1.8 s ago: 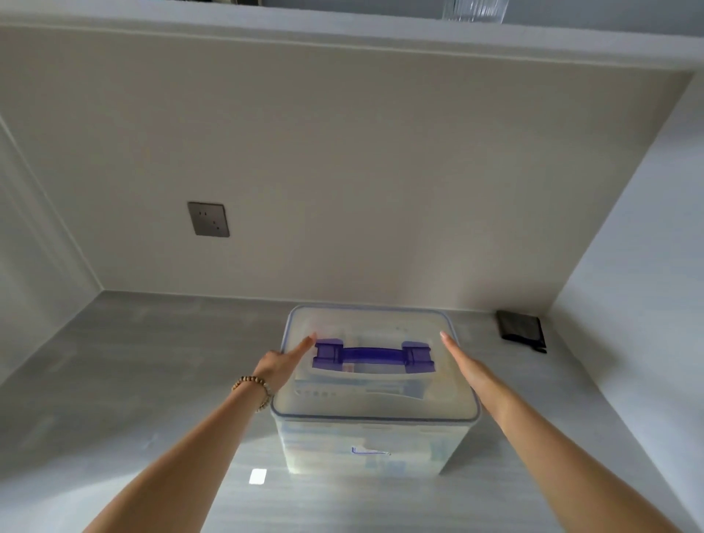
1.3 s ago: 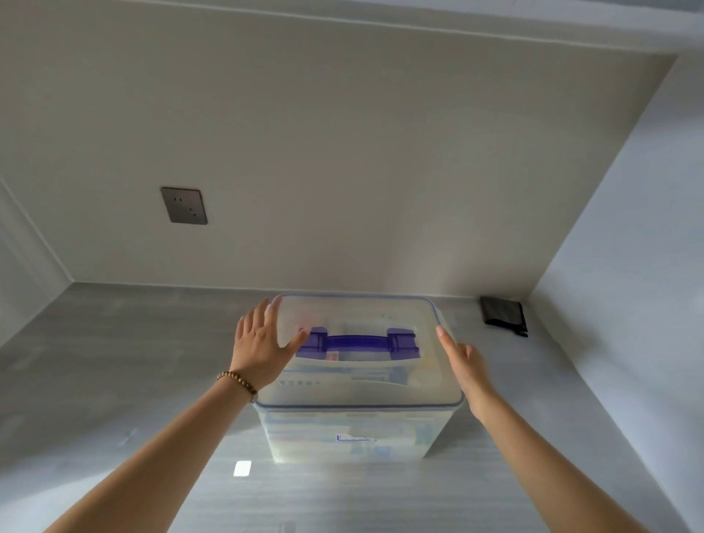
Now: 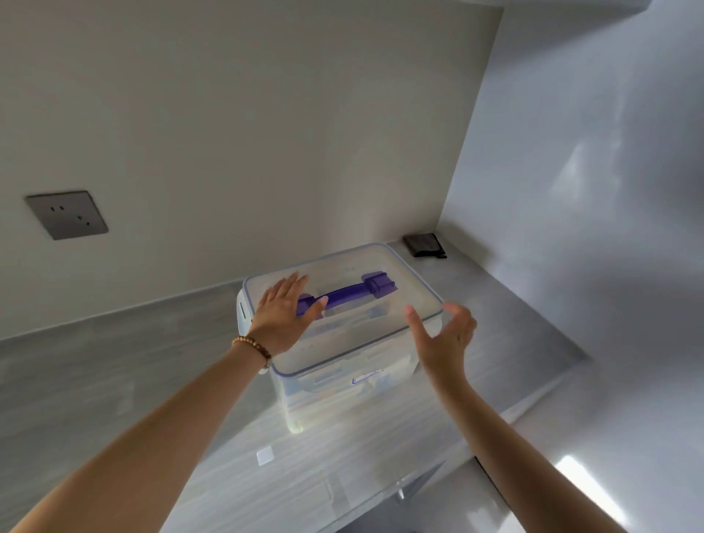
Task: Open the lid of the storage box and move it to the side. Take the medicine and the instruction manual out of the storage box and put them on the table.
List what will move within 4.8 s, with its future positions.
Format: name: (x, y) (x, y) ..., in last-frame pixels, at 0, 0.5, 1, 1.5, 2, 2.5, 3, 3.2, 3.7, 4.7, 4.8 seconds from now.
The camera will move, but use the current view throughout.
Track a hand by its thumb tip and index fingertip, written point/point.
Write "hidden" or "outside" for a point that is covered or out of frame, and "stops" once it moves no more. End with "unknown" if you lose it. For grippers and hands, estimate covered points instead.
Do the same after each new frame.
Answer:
clear lid with purple handle: (343, 300) (345, 303) (343, 301) (345, 300) (353, 280) (487, 219) (482, 270) (463, 283) (453, 293) (469, 274) (469, 274)
left hand: (322, 300)/(308, 275) (293, 248)/(269, 283) (300, 247)/(279, 266) (283, 297)/(258, 307) (295, 281)/(241, 272) (441, 212)/(385, 200) (452, 266)/(415, 255) (437, 282)/(399, 275) (426, 291)/(390, 287) (381, 230)/(355, 208) (355, 246)/(330, 224)
right hand: (404, 311)/(439, 306) (332, 237)/(347, 255) (316, 255)/(343, 245) (377, 260)/(390, 249) (385, 256)/(401, 236) (513, 202)/(523, 191) (502, 255)/(504, 246) (482, 268)/(486, 257) (473, 275)/(476, 264) (425, 220)/(418, 200) (401, 234)/(394, 213)

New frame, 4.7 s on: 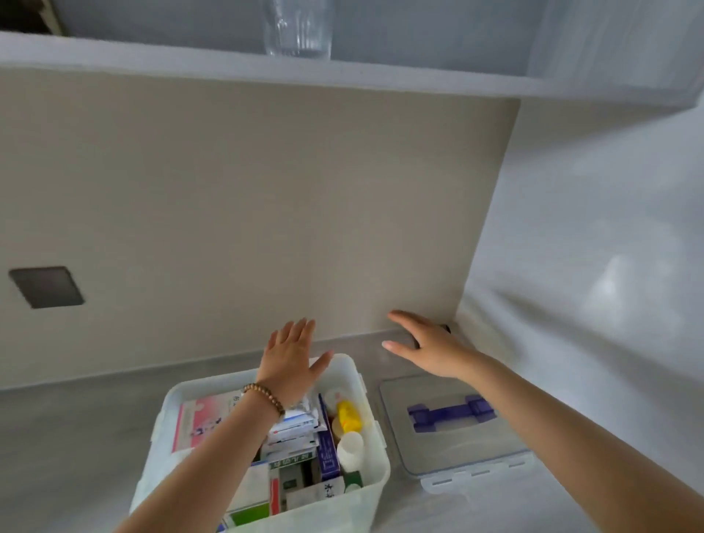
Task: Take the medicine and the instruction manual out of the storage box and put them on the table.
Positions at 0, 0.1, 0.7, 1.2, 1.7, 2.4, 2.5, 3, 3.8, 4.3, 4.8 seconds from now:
bunch of white medicine sachets: (293, 426) (293, 426) (293, 426) (279, 408) (287, 400) (441, 402) (475, 415) (469, 523) (426, 519) outside outside
left hand: (331, 345)/(311, 312) (293, 364)/(276, 329) (254, 440)/(264, 409) (255, 441)/(265, 414) (248, 425)/(249, 395) (435, 407)/(426, 410) (472, 423)/(455, 424) (464, 517)/(450, 531) (411, 503)/(400, 523) outside/(393, 502) outside/(401, 484)
right hand: (384, 341)/(387, 309) (348, 356)/(353, 324) (286, 402)/(318, 409) (268, 396)/(300, 405) (282, 392)/(300, 396) (444, 398)/(436, 391) (478, 414)/(467, 402) (471, 506)/(472, 512) (429, 500)/(435, 506) outside/(445, 508) outside/(462, 488)

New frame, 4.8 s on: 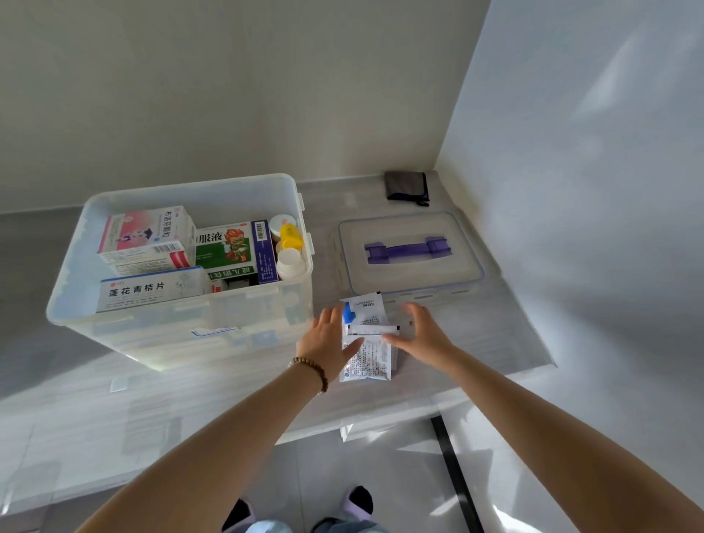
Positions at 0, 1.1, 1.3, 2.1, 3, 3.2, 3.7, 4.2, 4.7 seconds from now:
pink and white medicine box: (147, 235) (147, 235) (147, 235) (142, 202) (454, 271) (457, 305) (445, 311) (435, 313) (435, 313)
left hand: (363, 335)/(341, 295) (109, 239)/(107, 215) (112, 240)/(127, 228) (91, 222)/(83, 192) (443, 277)/(427, 271) (443, 307)/(440, 306) (432, 317)/(425, 307) (425, 275)/(402, 265) (265, 200)/(251, 170)
right hand: (382, 337)/(402, 304) (169, 240)/(197, 210) (153, 235)/(193, 233) (151, 199)/(172, 191) (469, 277)/(460, 264) (464, 308)/(457, 295) (448, 314)/(445, 307) (459, 282)/(461, 275) (300, 211)/(310, 179)

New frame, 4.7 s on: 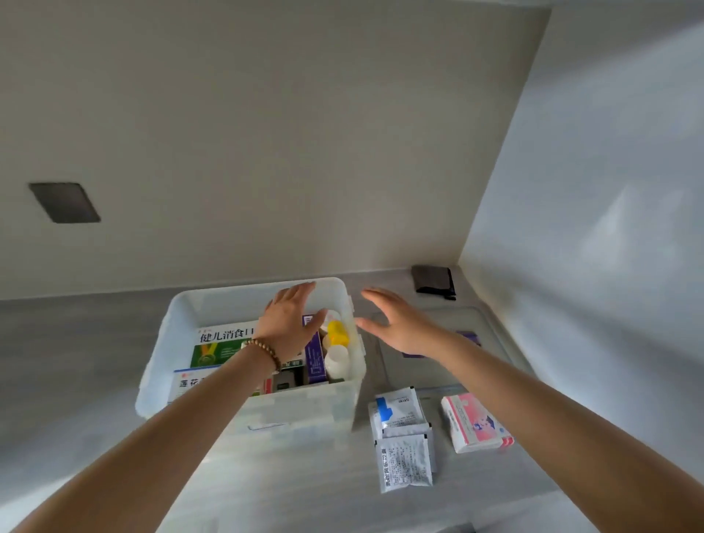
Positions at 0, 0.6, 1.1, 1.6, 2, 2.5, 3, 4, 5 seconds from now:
large green and white medicine box: (229, 344) (229, 344) (236, 343) (238, 336) (270, 300) (429, 322) (484, 402) (482, 413) (482, 413)
white, blue and green medicine box: (196, 382) (196, 382) (196, 382) (196, 382) (196, 382) (196, 382) (196, 382) (196, 382) (218, 385)
left hand: (325, 306)/(312, 278) (226, 339)/(217, 320) (231, 356)/(222, 339) (226, 342)/(219, 343) (239, 302)/(236, 281) (390, 313)/(360, 278) (453, 404)/(430, 369) (413, 324)/(410, 315) (187, 353)/(193, 341)
right hand: (355, 317)/(361, 287) (273, 329)/(285, 342) (264, 335)/(278, 342) (279, 327)/(281, 331) (324, 304)/(319, 306) (477, 315)/(470, 319) (516, 399)/(518, 394) (486, 321)/(489, 306) (229, 377)/(232, 367)

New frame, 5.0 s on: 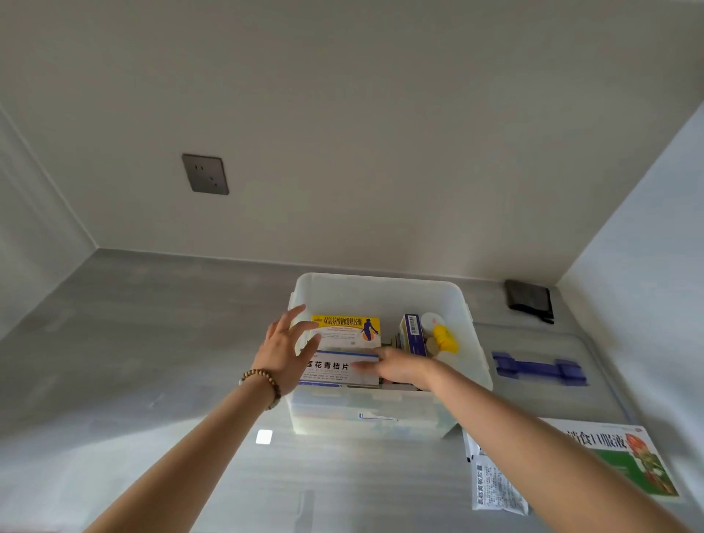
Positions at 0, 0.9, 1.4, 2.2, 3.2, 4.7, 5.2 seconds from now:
white, blue and green medicine box: (339, 369) (347, 362) (486, 350) (449, 491) (422, 503) stops
white, blue and green medicine box: hidden hidden (330, 370) (330, 370) (330, 370) (337, 375) (382, 326)
left hand: (318, 334)/(320, 323) (320, 335)/(318, 326) (444, 327)/(435, 298) (411, 480)/(403, 477) (388, 445)/(382, 431) (323, 347)/(293, 308) (354, 317)/(340, 288)
right hand: (349, 364)/(345, 354) (356, 357)/(353, 344) (489, 335)/(475, 325) (459, 477)/(464, 467) (455, 448)/(455, 425) (355, 375)/(359, 363) (411, 311)/(409, 305)

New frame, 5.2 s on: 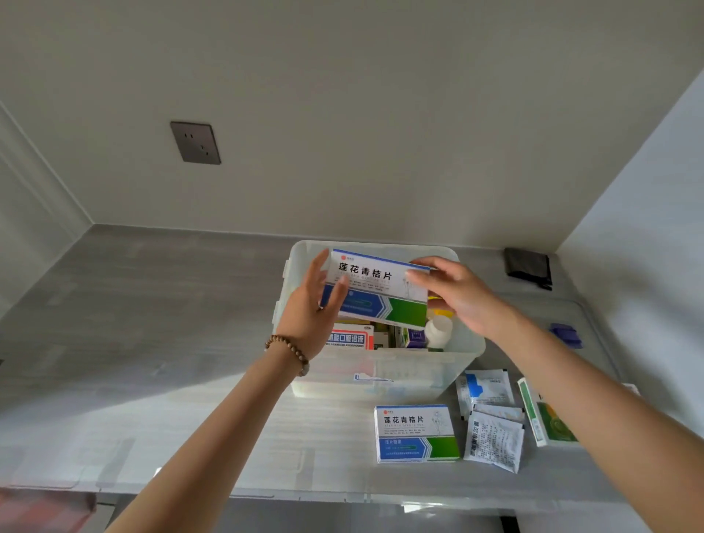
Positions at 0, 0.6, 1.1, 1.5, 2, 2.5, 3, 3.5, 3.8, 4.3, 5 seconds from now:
white, blue and green medicine box: (376, 288) (452, 427) (417, 428) (416, 430) (416, 430) (416, 430) (416, 430) (416, 430) (416, 430) hidden hidden
red and white medicine box: (349, 337) (349, 337) (349, 337) (349, 337) (349, 337) (349, 337) (336, 338) (358, 294) (433, 326) (469, 435) (430, 422)
left hand: (347, 279)/(334, 251) (418, 418)/(416, 414) (388, 423)/(375, 426) (389, 415)/(375, 406) (343, 297)/(337, 275) (327, 307)/(313, 279) (328, 307)/(314, 282) (341, 292)/(310, 250) (400, 309)/(382, 281) (438, 415)/(404, 352) (404, 408)/(381, 396)
right hand: (405, 273)/(404, 268) (477, 407)/(482, 408) (442, 412)/(446, 409) (455, 410)/(455, 395) (396, 320)/(391, 304) (353, 332)/(364, 332) (354, 331)/(356, 323) (389, 266)/(386, 270) (468, 285)/(452, 295) (489, 391)/(490, 397) (453, 387)/(459, 395)

